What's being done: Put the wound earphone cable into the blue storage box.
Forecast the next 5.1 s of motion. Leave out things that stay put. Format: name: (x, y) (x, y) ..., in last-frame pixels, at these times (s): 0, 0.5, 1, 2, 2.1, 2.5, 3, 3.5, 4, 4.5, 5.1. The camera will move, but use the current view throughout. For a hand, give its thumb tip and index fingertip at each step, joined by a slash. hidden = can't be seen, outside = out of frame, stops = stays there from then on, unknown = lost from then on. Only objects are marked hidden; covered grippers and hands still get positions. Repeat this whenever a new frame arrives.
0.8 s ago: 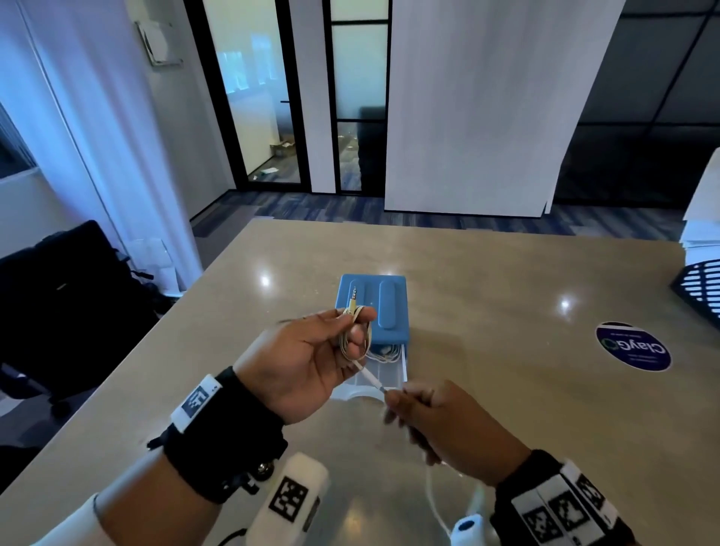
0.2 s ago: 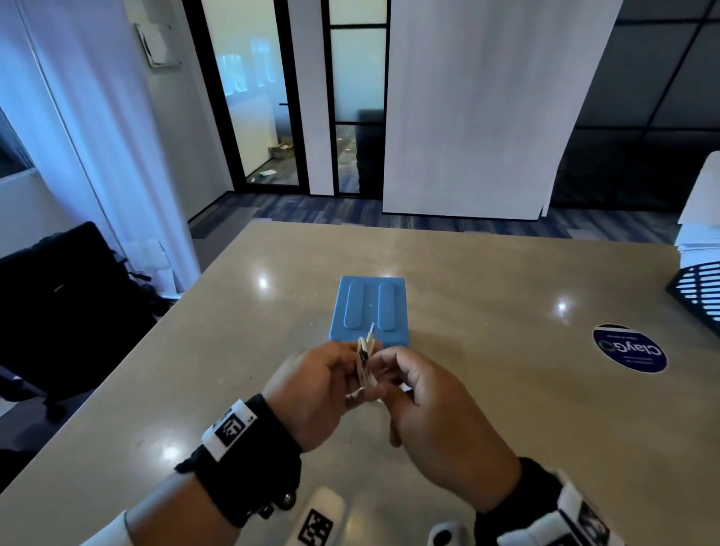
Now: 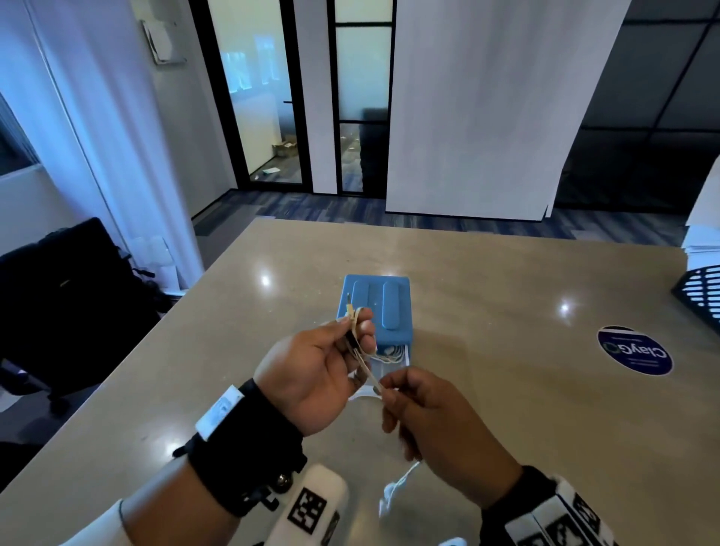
white earphone cable: (359, 343) (385, 388) (363, 345) (405, 397) (406, 399) (411, 393) (416, 384) (410, 392) (403, 396) (401, 405) (388, 384)
left hand: (352, 322)/(373, 311) (376, 392)/(375, 411) (354, 316)/(376, 315) (392, 383)/(407, 398) (394, 385)/(408, 401) (411, 378)/(416, 383) (402, 362)/(412, 360) (404, 366)/(410, 364) (398, 361)/(405, 356) (393, 388)/(400, 379) (388, 375)/(388, 372)
right hand: (388, 391)/(380, 401) (393, 349)/(420, 373) (377, 394)/(377, 415) (404, 376)/(384, 359) (403, 380)/(385, 358) (418, 374)/(405, 352) (419, 364)/(422, 344) (412, 383)/(424, 372) (402, 383)/(402, 377) (393, 396)/(379, 378) (392, 385)/(386, 377)

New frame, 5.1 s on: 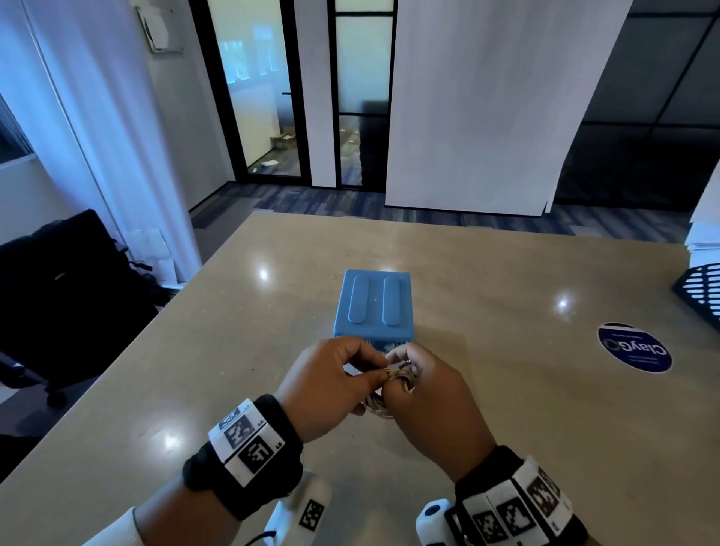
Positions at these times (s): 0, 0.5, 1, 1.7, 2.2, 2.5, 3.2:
white earphone cable: (390, 385) (373, 354) (367, 361) (370, 347) (370, 347) (370, 347) hidden
translucent plastic drawer: (372, 365) (372, 365) (372, 365) (375, 360) (370, 348) (367, 343) (365, 334)
left hand: (388, 373)/(388, 370) (367, 343)/(366, 339) (362, 354)/(367, 353) (371, 393)/(385, 358) (356, 365)/(364, 350) (356, 355)/(362, 348) (357, 345)/(362, 317)
right hand: (392, 383)/(386, 375) (394, 344)/(387, 345) (396, 350)/(381, 340) (377, 400)/(376, 335) (386, 377)/(385, 341) (387, 367)/(378, 346) (392, 350)/(394, 334)

